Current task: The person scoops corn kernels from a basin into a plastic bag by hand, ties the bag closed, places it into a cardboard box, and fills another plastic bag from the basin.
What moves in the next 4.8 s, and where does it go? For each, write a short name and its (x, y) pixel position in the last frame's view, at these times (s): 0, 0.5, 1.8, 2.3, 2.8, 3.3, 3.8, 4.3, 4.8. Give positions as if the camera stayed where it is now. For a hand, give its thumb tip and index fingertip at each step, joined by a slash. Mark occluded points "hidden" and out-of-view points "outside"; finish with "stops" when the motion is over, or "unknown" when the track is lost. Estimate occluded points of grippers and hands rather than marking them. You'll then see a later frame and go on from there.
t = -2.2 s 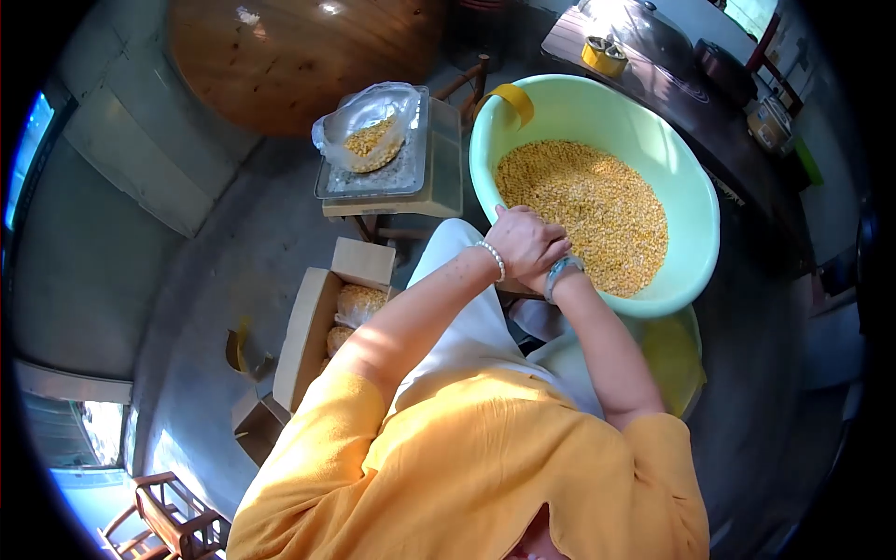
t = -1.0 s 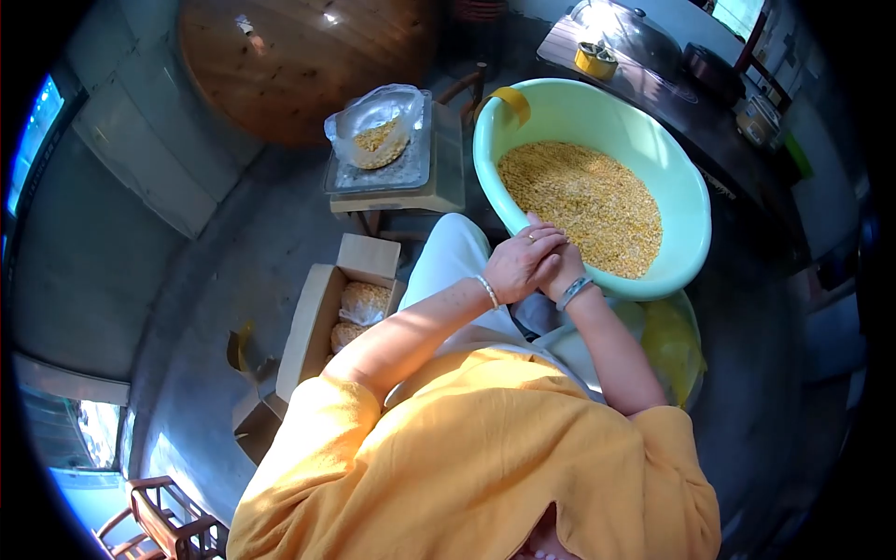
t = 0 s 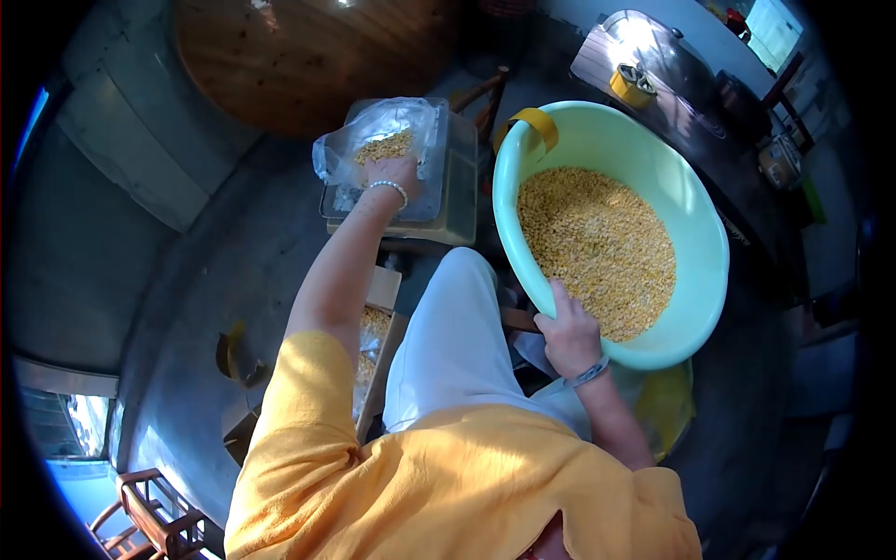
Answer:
left hand: (416, 177)/(409, 167) (522, 257)/(529, 240) (556, 302)/(551, 292) (602, 259)/(586, 268) (593, 217)/(586, 233) (559, 293)/(550, 281) (588, 289)/(570, 285) (565, 288)/(557, 276) (604, 259)/(588, 265)
right hand: (548, 325)/(549, 323) (549, 324)/(548, 315) (572, 299)/(569, 294) (590, 274)/(585, 274) (585, 281)/(581, 280) (580, 285)/(575, 284) (585, 285)/(582, 284) (582, 286)/(577, 283) (586, 274)/(585, 276)

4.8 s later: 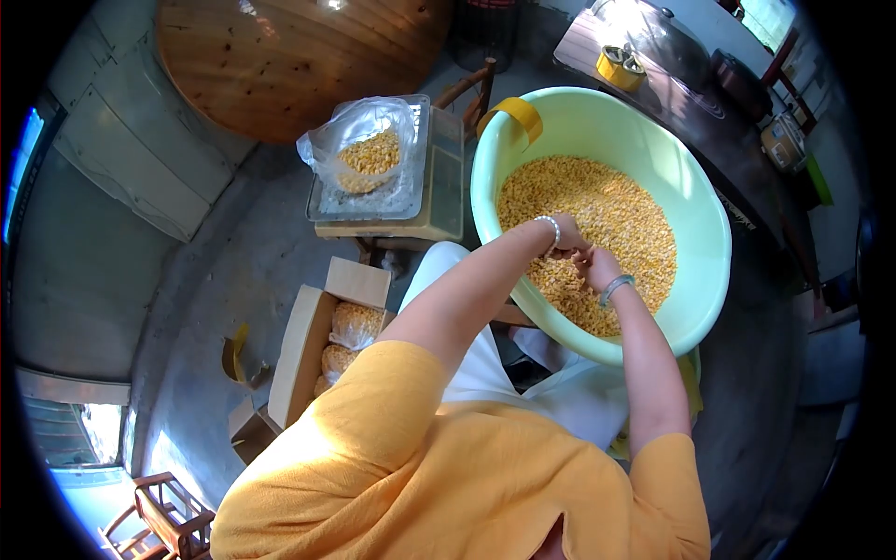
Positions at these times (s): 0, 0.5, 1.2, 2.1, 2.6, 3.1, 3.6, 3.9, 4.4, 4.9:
left hand: (592, 249)/(576, 257) (447, 125)/(446, 139) (346, 124)/(354, 121) (605, 253)/(616, 246) (549, 295)/(550, 290) (549, 297)/(550, 293) (571, 263)/(570, 255) (572, 261)/(571, 255) (559, 281)/(564, 272) (557, 287)/(559, 276)
right hand: (576, 266)/(575, 268) (575, 272)/(575, 271) (572, 273)/(570, 275) (574, 277)/(570, 275) (568, 301)/(566, 297) (566, 306)/(563, 300) (572, 269)/(571, 268) (570, 269)/(570, 266) (568, 285)/(567, 281) (559, 289)/(561, 283)

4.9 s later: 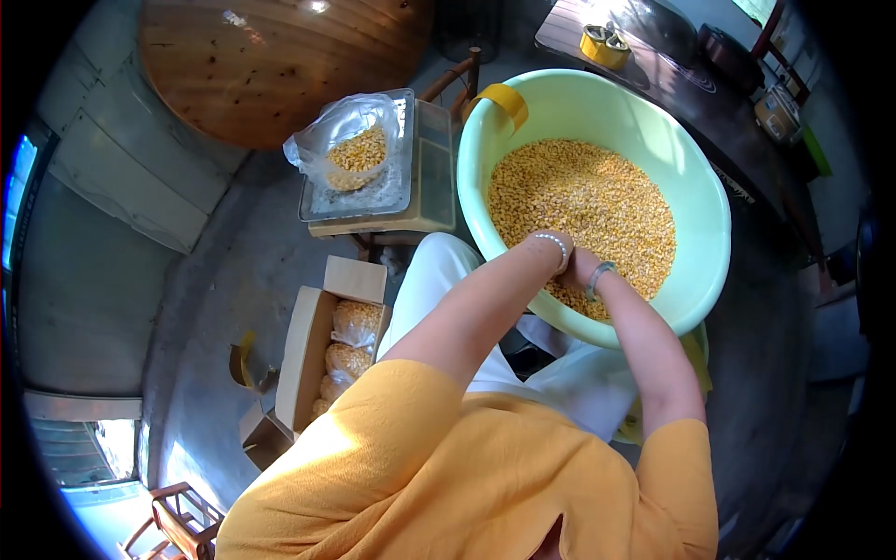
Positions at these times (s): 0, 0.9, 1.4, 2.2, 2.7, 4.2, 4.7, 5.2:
clear plastic bag of corn kernels: (353, 148) (353, 148) (353, 148) (349, 147) (366, 146) (362, 146) (367, 152) (346, 127)
left hand: (552, 270)/(555, 260) (558, 262)/(554, 256) (569, 223)/(567, 204) (307, 151)/(303, 167) (352, 111)/(354, 118) (373, 133)/(336, 148) (350, 120)/(348, 124) (320, 42)/(327, 47)
right hand: (556, 273)/(558, 267) (565, 266)/(564, 266) (575, 245)/(570, 236) (563, 249)/(560, 247) (561, 252)/(558, 253) stops

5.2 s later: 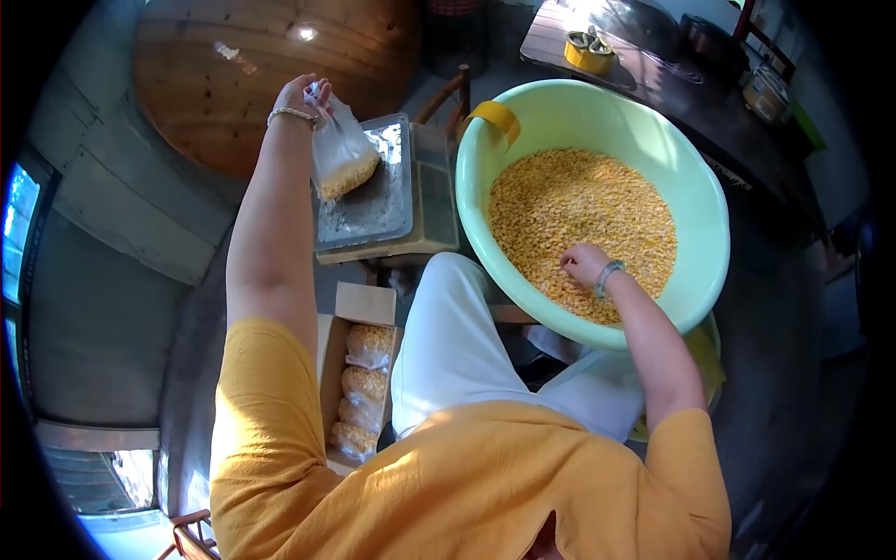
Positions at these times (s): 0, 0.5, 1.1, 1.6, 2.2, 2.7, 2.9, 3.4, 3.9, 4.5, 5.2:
clear plastic bag of corn kernels: (344, 157) (348, 169) (372, 130) (574, 154) (571, 232) (561, 231) (557, 231) (560, 234) (559, 238) (562, 253) (571, 261)
left hand: (313, 76)/(319, 80) (287, 124)/(289, 122) (368, 14)/(369, 21) (553, 41)/(550, 46) (583, 162)/(585, 167) (550, 166)/(547, 161) (530, 178)/(506, 142) (533, 170)/(540, 176) (547, 225)/(541, 229) (555, 192)/(558, 200) (604, 220)/(610, 199)
right hand: (566, 267)/(563, 267) (568, 268)/(564, 268) (569, 264)/(565, 265) (639, 205)/(635, 193) (581, 237)/(596, 187) (590, 212)/(578, 217) (596, 209)/(584, 216) (602, 207)/(586, 213) (608, 200)/(591, 203) (585, 215)/(580, 225) (574, 218)/(574, 236)

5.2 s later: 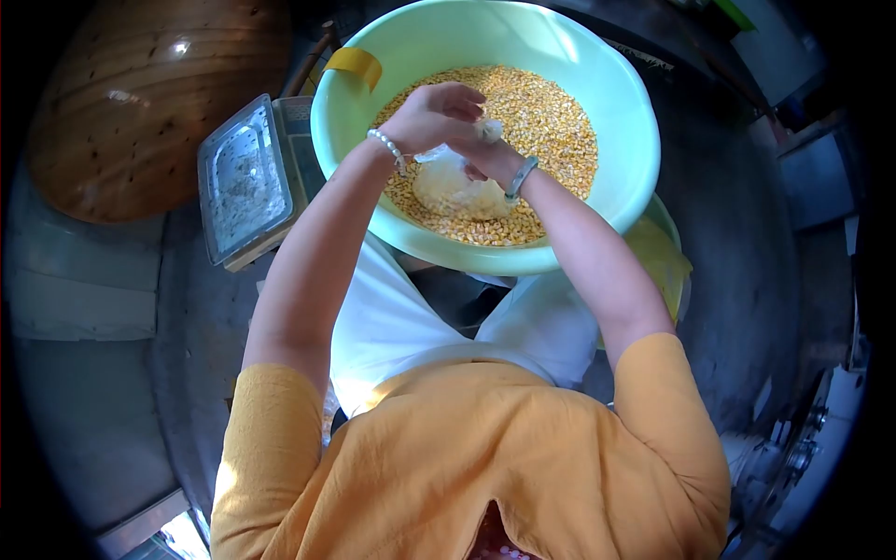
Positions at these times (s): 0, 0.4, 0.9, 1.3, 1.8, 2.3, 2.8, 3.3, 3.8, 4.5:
left hand: (475, 131)/(480, 105) (431, 128)/(427, 135) (477, 167)/(477, 138) (447, 137)/(450, 133) (461, 142)/(471, 142) (441, 128)/(438, 125) (418, 148)/(414, 145) (438, 125)/(436, 116) (460, 155)/(458, 142) (468, 166)/(465, 164)
right hand: (444, 139)/(453, 159) (464, 112)/(443, 127) (472, 109)/(469, 130) (468, 136)/(464, 136) (469, 130)/(473, 130) (458, 136)/(457, 134) (472, 132)/(474, 143) (472, 125)/(466, 127) (464, 126)/(465, 139) (462, 129)/(459, 140)

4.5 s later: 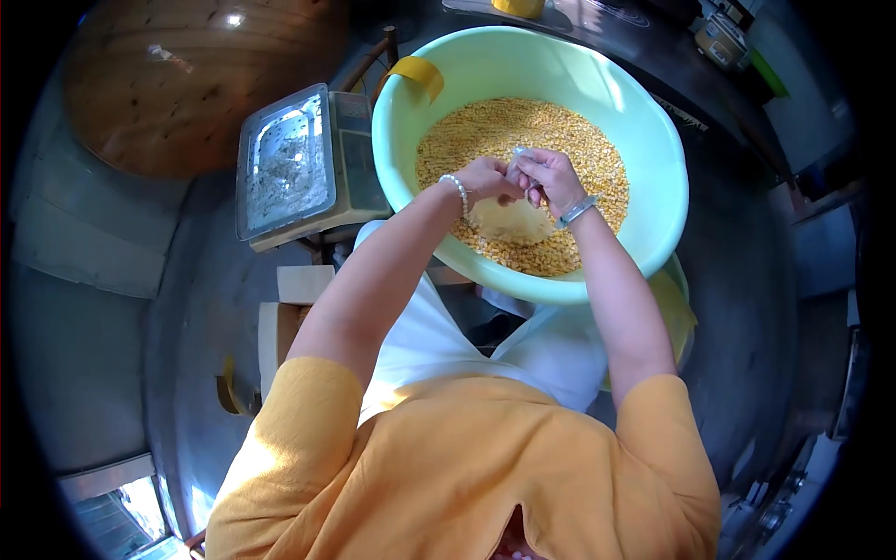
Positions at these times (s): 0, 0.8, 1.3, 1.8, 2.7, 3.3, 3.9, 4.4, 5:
clear plastic bag of corn kernels: (510, 216) (510, 211) (388, 171) (256, 344) (309, 411) (310, 395) (317, 390) (300, 345) (317, 349)
left hand: (518, 195)/(515, 192) (524, 181)/(523, 182) (390, 108)/(401, 102) (248, 318)/(250, 311) (288, 410)/(291, 408) (292, 408)/(292, 405) (292, 409)/(294, 403) (268, 363)/(271, 357) (305, 372)/(308, 370)
right hand: (520, 159)/(516, 169) (525, 157)/(515, 161) (554, 143)/(541, 149) (533, 157)/(525, 164) (519, 179)/(514, 186) (513, 194)/(510, 200) (509, 203)/(506, 210) (506, 210)/(505, 218) (506, 212)/(505, 219)

